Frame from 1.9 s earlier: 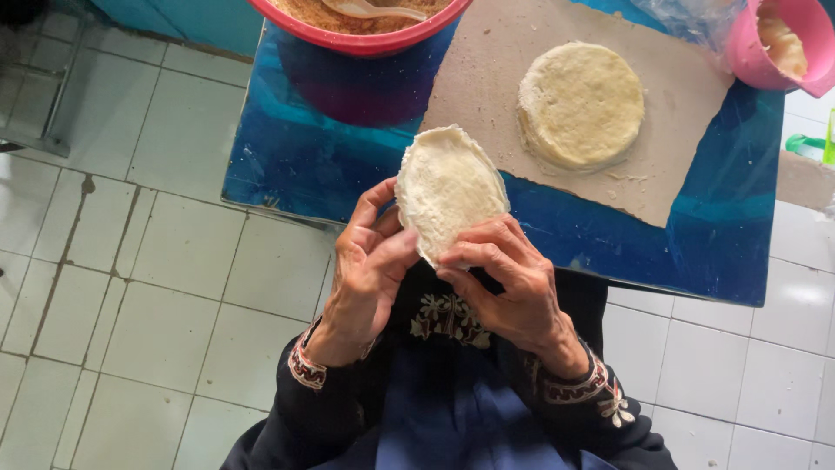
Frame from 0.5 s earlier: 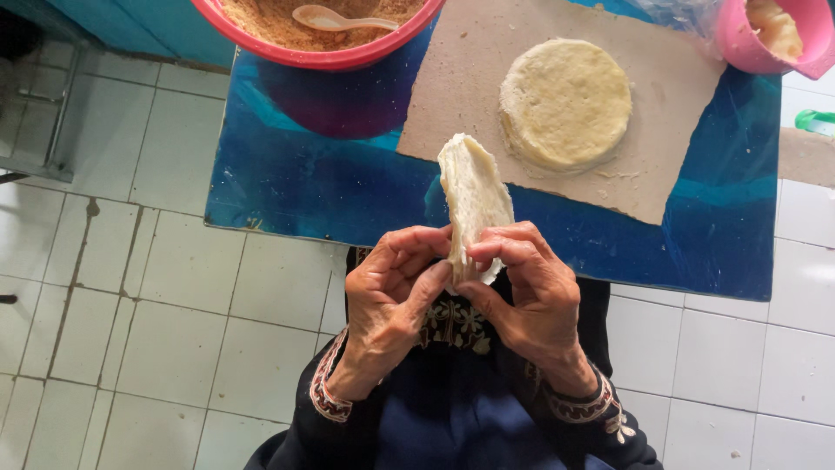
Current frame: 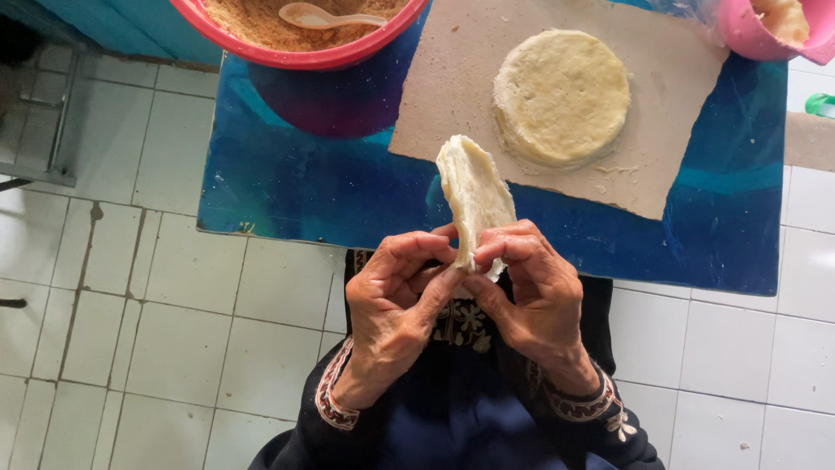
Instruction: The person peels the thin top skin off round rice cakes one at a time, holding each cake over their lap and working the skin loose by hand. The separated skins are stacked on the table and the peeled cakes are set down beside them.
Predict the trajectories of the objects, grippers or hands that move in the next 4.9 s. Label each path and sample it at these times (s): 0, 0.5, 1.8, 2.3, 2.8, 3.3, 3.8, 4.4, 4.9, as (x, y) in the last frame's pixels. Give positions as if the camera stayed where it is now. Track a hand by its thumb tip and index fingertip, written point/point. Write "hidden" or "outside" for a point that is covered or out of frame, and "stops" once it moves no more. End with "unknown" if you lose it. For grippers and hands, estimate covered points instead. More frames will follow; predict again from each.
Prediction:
round layered rice cake: (474, 209) (473, 220) (413, 331) (399, 330) (382, 342) (373, 348) (362, 349) (372, 344) (382, 338)
thin rice cake skin: hidden hidden (425, 330) (412, 333) (402, 341) (407, 344) (413, 342) (553, 355) (549, 70)
left hand: (455, 275)/(442, 242) (455, 252)/(431, 222) (400, 325)/(398, 304) (393, 351)/(393, 318) (363, 337)/(365, 326) (360, 337)/(360, 326) (350, 337)/(346, 330) (347, 327)/(352, 315) (359, 321)/(365, 307)
right hand: (469, 283)/(480, 253) (503, 254)/(498, 244) (424, 344)/(423, 334) (406, 342)/(408, 330) (404, 342)/(405, 323) (408, 339)/(410, 332) (419, 329)/(414, 326) (569, 351)/(573, 341) (590, 41)/(581, 21)

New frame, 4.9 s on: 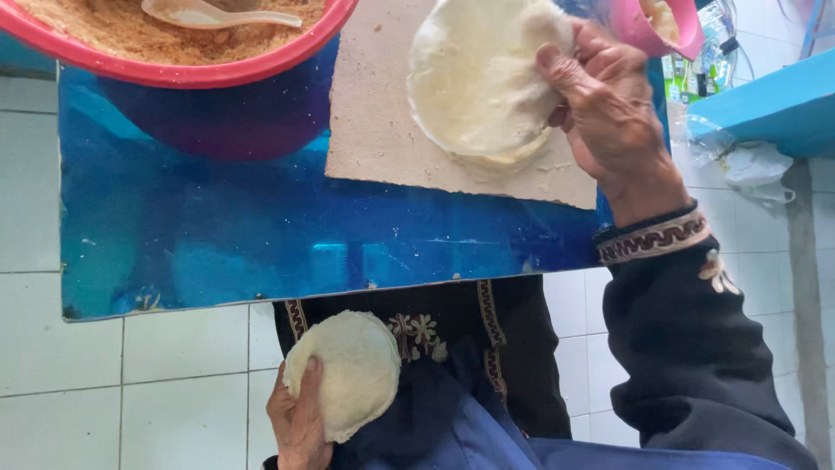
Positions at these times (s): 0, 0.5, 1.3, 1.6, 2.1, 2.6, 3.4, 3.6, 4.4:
round layered rice cake: (343, 373) (343, 376) (387, 345) (378, 345) (344, 365) (342, 363) (349, 360) (351, 360) (341, 374)
thin rice cake skin: (488, 73) (498, 92) (515, 162) hidden hidden hidden hidden hidden hidden
left hand: (314, 362)/(315, 344) (316, 364)/(316, 347) (347, 339)/(376, 317) (371, 397)/(357, 357) (344, 400)/(340, 372) (368, 406)/(339, 380) (372, 398)/(352, 383) (372, 398)/(353, 383) (353, 414)/(322, 383)
right hand: (541, 46)/(523, 25) (537, 88)/(543, 43) (397, 411)/(402, 372) (389, 387)/(387, 368) (375, 401)/(367, 371) (373, 397)/(366, 373) (382, 391)/(380, 372) (388, 378)/(384, 372) (379, 388)/(372, 376)

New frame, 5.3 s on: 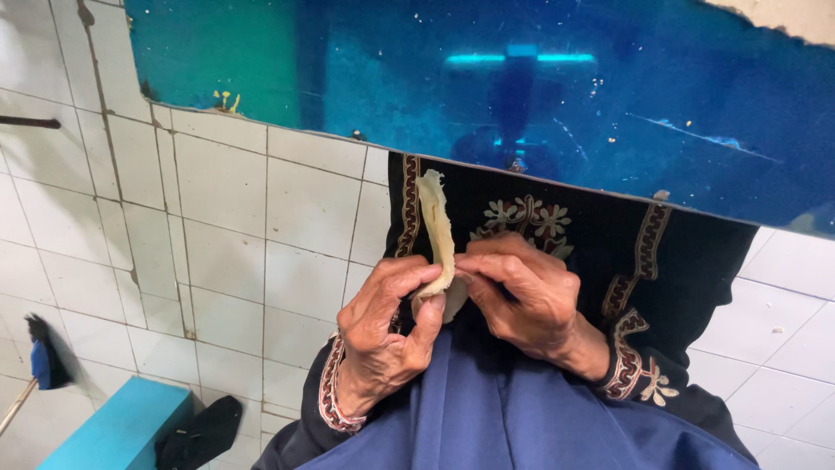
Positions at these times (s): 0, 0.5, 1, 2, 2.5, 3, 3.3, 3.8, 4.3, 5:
round layered rice cake: (440, 244) (440, 244) (432, 240) (437, 247) (429, 250) (419, 257) (421, 256) (417, 255) (410, 258) (376, 272)
thin rice cake skin: hidden hidden hidden hidden (438, 270) (437, 266) (438, 265) (444, 240) (441, 254) (450, 268)
left hand: (436, 290)/(430, 266) (429, 293)/(421, 263) (426, 274)/(420, 257) (424, 277)/(423, 267) (418, 266)/(412, 260) (411, 266)/(399, 252) (415, 267)/(403, 258) (424, 272)/(401, 247) (403, 261)/(396, 251) (337, 271)/(343, 247)
right hand: (457, 270)/(464, 254) (466, 256)/(475, 248) (439, 288)/(454, 253) (448, 279)/(454, 246) (450, 284)/(452, 249) (450, 264)/(451, 249) (442, 272)/(449, 226) (437, 259)/(433, 245) (463, 246)/(462, 229) (491, 259)/(485, 236)

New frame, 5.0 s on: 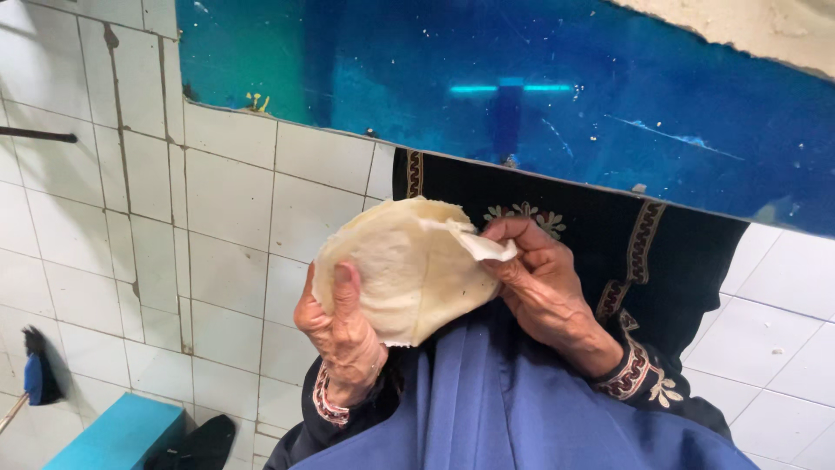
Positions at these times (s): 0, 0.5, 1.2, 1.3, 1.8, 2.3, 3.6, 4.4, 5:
round layered rice cake: (381, 268) (347, 271) (501, 237) (500, 235) (489, 228) (491, 227) (490, 220) (474, 227) (452, 228)
thin rice cake skin: (450, 265) (538, 263) outside hidden outside outside outside stops
left hand: (344, 264)/(350, 244) (285, 265)/(302, 238) (495, 194)/(510, 185) (493, 190)/(510, 181) (480, 186)/(500, 182) (479, 188)/(498, 184) (460, 177)/(491, 164) (461, 291)/(406, 203) (461, 281)/(426, 216)
right hand: (489, 257)/(483, 236) (600, 265)/(573, 237) unknown

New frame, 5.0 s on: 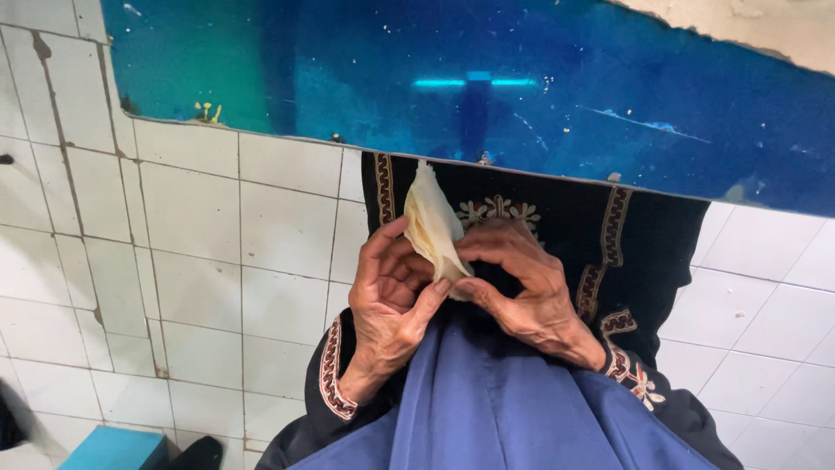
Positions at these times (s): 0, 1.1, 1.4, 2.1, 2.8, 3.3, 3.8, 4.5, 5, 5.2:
round layered rice cake: (433, 228) (428, 254) (413, 265) (433, 244) (489, 203) (487, 203) (488, 205) (513, 220) (547, 213) (536, 214)
thin rice cake skin: hidden (467, 248) (471, 243) (581, 257) outside outside outside outside stops
left hand: (446, 282)/(405, 218) (448, 270)/(425, 245) (404, 250)/(398, 236) (394, 224)/(397, 208) (487, 149)/(501, 130) (486, 146)/(500, 131) (489, 142)/(506, 131) (475, 166)/(499, 132) (511, 198)/(524, 159) (510, 190)/(523, 176)
right hand: (456, 284)/(462, 251) (462, 262)/(457, 242) (484, 241)/(476, 231) (640, 277)/(631, 260) unknown

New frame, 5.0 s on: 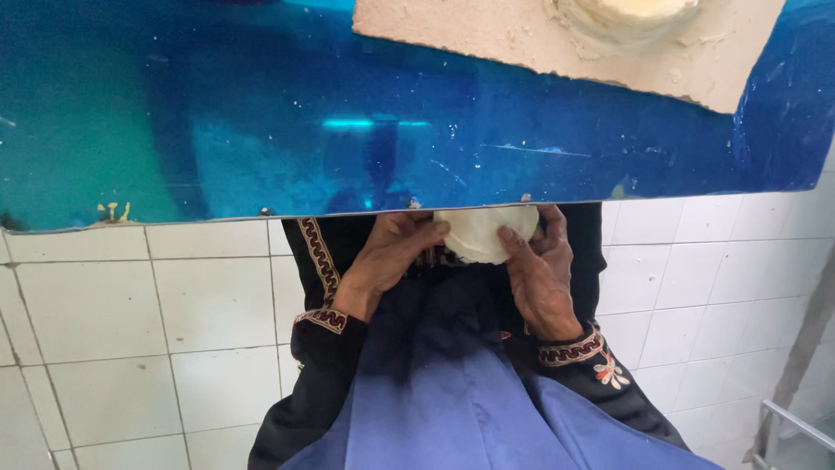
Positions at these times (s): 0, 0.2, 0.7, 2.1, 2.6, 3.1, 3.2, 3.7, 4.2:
round layered rice cake: (484, 230) (474, 232) (489, 249) (458, 274) (437, 281) (428, 304) (422, 307) (417, 291) (418, 253)
thin rice cake skin: hidden hidden hidden (477, 295) (464, 283) (458, 296) (457, 294) (513, 277) (742, 276)
left hand: (450, 224)/(454, 186) (448, 217)/(456, 201) (480, 276)/(484, 269) (457, 304)/(453, 291) (415, 291)/(409, 285) (409, 284)/(405, 259) (408, 290)/(403, 264) (368, 255)/(389, 240) (410, 201)/(411, 186)
right hand: (507, 230)/(531, 199) (487, 241)/(520, 205) (495, 281)/(514, 264) (474, 285)/(471, 270) (486, 263)/(477, 260) (471, 272)/(454, 267) (475, 269)/(459, 267) (566, 257)/(545, 249) (830, 290)/(812, 253)

